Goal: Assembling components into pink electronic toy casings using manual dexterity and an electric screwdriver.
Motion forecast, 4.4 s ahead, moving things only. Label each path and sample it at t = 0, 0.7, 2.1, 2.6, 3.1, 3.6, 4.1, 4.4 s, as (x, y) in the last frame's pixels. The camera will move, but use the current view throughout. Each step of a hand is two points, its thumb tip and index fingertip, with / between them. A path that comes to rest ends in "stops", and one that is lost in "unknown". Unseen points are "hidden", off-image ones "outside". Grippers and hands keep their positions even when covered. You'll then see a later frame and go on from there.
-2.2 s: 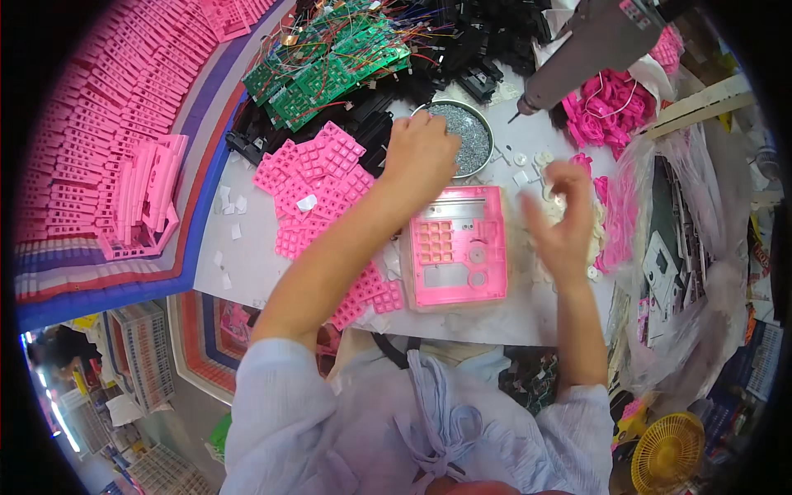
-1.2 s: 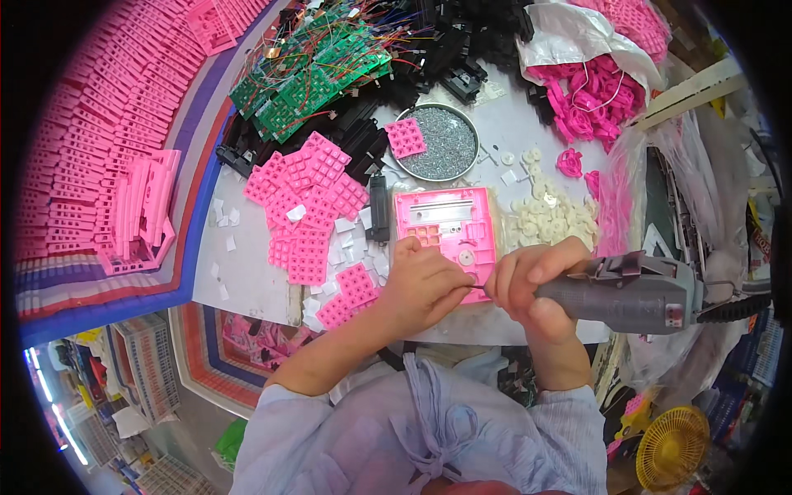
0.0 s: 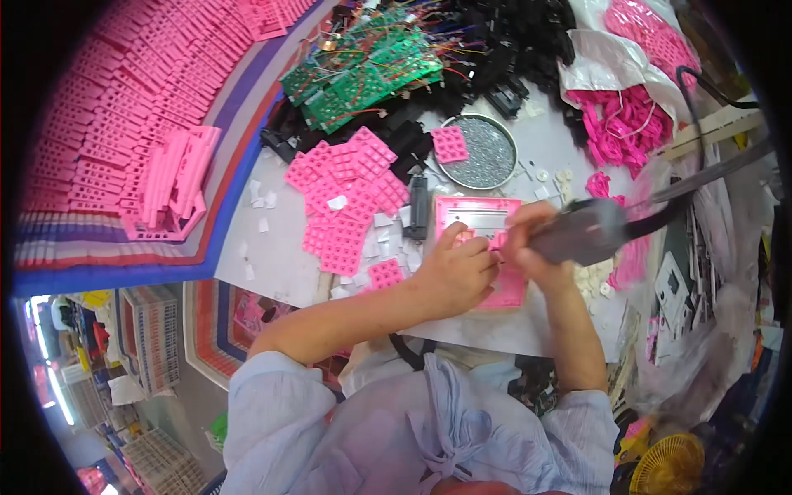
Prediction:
grey electric screwdriver: (577, 234) (660, 155) (644, 148) stops
pink button keypad: (407, 300) (407, 300) (459, 259) (454, 256) (457, 255) (460, 254) stops
brown-backed circuit board with wires: hidden hidden hidden hidden (319, 86) (325, 72) (346, 122) (386, 189)
left hand: (483, 286)/(487, 273) (393, 285)/(381, 262) (391, 272)/(389, 255) (440, 296)/(444, 273) (342, 100)/(330, 112) (362, 70)/(346, 77) (338, 138)/(339, 130) (389, 226)/(399, 221)
right hand: (515, 242)/(523, 224) (587, 179)/(616, 148) (460, 248)/(460, 238) (455, 280)/(453, 234) unknown

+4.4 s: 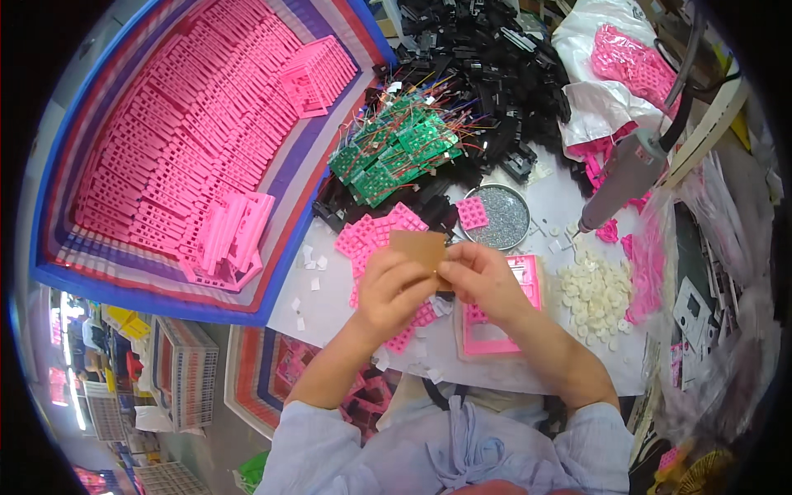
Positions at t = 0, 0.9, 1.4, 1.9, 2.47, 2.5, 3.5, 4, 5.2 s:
brown-backed circuit board with wires: (418, 251) (426, 294) (430, 306) (432, 288) (452, 304) (456, 307) (490, 303) (479, 297) (479, 297)
left hand: (423, 281)/(429, 275) (411, 305)/(433, 300) (407, 311)/(430, 306) (406, 290)/(432, 279) (426, 309)/(449, 294) (431, 313)/(454, 299) (469, 382)/(477, 344) (475, 348)/(475, 319) (507, 204)/(497, 202)
right hand: (443, 264)/(437, 267) (507, 307)/(506, 308) (463, 319)/(458, 306) (451, 329)/(441, 336) (482, 331)/(473, 303) (482, 336)/(473, 315) (493, 303)/(483, 288) (487, 287)/(485, 263) (610, 199)/(617, 170)

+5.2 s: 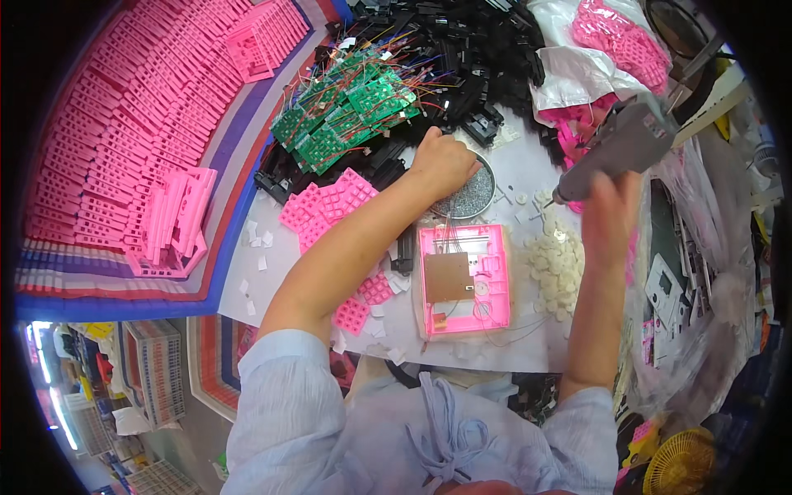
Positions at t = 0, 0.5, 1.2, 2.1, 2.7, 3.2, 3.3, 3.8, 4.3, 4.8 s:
grey electric screwdriver: (621, 148) (598, 252) (600, 254) (534, 242) (558, 244) (566, 263) (555, 265) (513, 285) (573, 280) (544, 256)
left hand: (471, 168)/(460, 167) (472, 291)/(471, 284) (466, 182)/(458, 179) (446, 300)/(449, 288) (454, 294)/(459, 282) (463, 279)/(463, 269) (464, 222)/(464, 213) (472, 173)/(464, 173) (444, 286)/(444, 281) (443, 303)/(439, 286)
right hand: (595, 173)/(605, 142) (515, 271)/(521, 242) (534, 264)/(542, 237) (468, 251)/(482, 235) (478, 264)/(490, 234) (487, 285)/(496, 255) (474, 285)/(484, 260) (445, 300)/(451, 285) (469, 302)/(476, 275) (446, 273)/(453, 253)

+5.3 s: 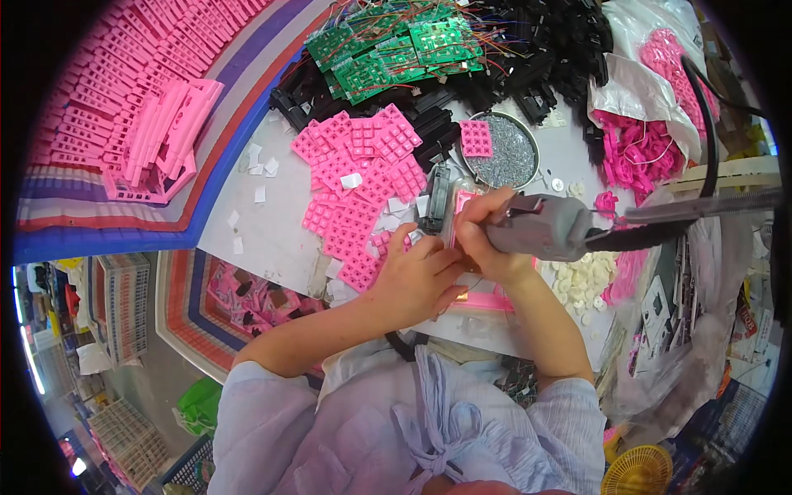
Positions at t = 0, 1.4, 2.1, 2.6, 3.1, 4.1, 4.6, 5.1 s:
grey electric screwdriver: (540, 228) (631, 144) stops
left hand: (459, 292)/(460, 272) (461, 281)/(460, 274) (458, 278)/(462, 272) (458, 278)/(458, 273) (460, 281)/(462, 275) (472, 285)/(468, 273) (464, 276)/(468, 271) (460, 278)/(467, 268)
right hand: (460, 223)/(470, 215) (483, 268)/(485, 261) (478, 277)/(476, 267) (481, 275)/(479, 265) (478, 281)/(481, 269) (482, 285)/(485, 277) (475, 293)/(481, 283) (476, 300)/(474, 287)

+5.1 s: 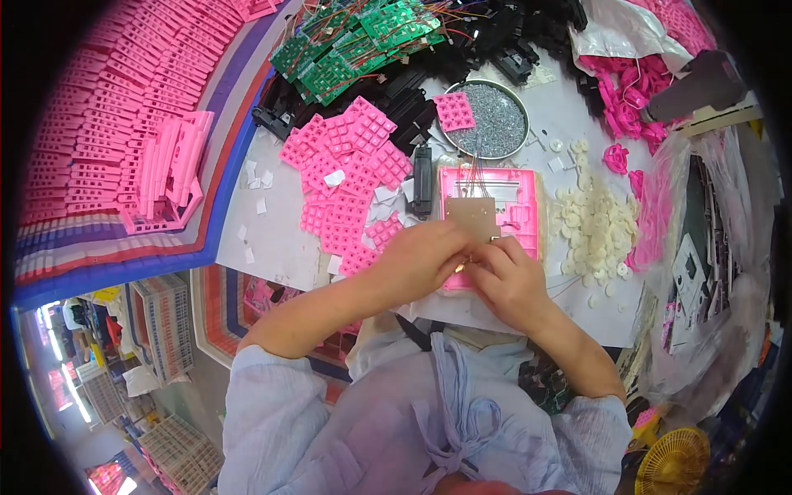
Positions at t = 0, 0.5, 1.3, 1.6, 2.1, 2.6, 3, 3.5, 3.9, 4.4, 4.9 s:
left hand: (460, 260)/(465, 248) (448, 233)/(447, 213) (427, 258)/(444, 239) (437, 251)/(453, 242) (486, 279)/(487, 272) (498, 289)/(491, 281) (497, 296)/(502, 283) (493, 299)/(512, 287) (488, 302)/(517, 286) (473, 219)/(473, 207) (481, 178)/(475, 173)
right hand: (479, 280)/(475, 267) (485, 289)/(475, 270) (473, 296)/(462, 265) (479, 294)/(473, 271) (520, 325)/(522, 306) (521, 293)/(524, 274) (531, 297)/(532, 290) (528, 288)/(531, 283) (535, 305)/(529, 291) (482, 180)/(493, 178) (486, 214)/(486, 201)

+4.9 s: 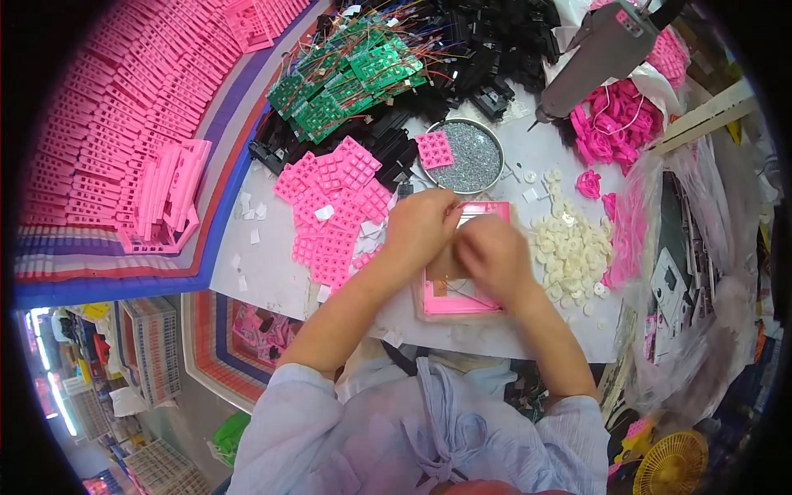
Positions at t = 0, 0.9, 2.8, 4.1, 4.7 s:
left hand: (458, 211)/(453, 207) (468, 230)/(465, 224) (470, 227)/(466, 221) (455, 223)/(454, 216) (457, 234)/(455, 228)
right hand: (464, 245)/(463, 233) (484, 263)/(486, 259) (486, 262)/(481, 239) (466, 219)/(465, 209) (474, 233)/(474, 221)

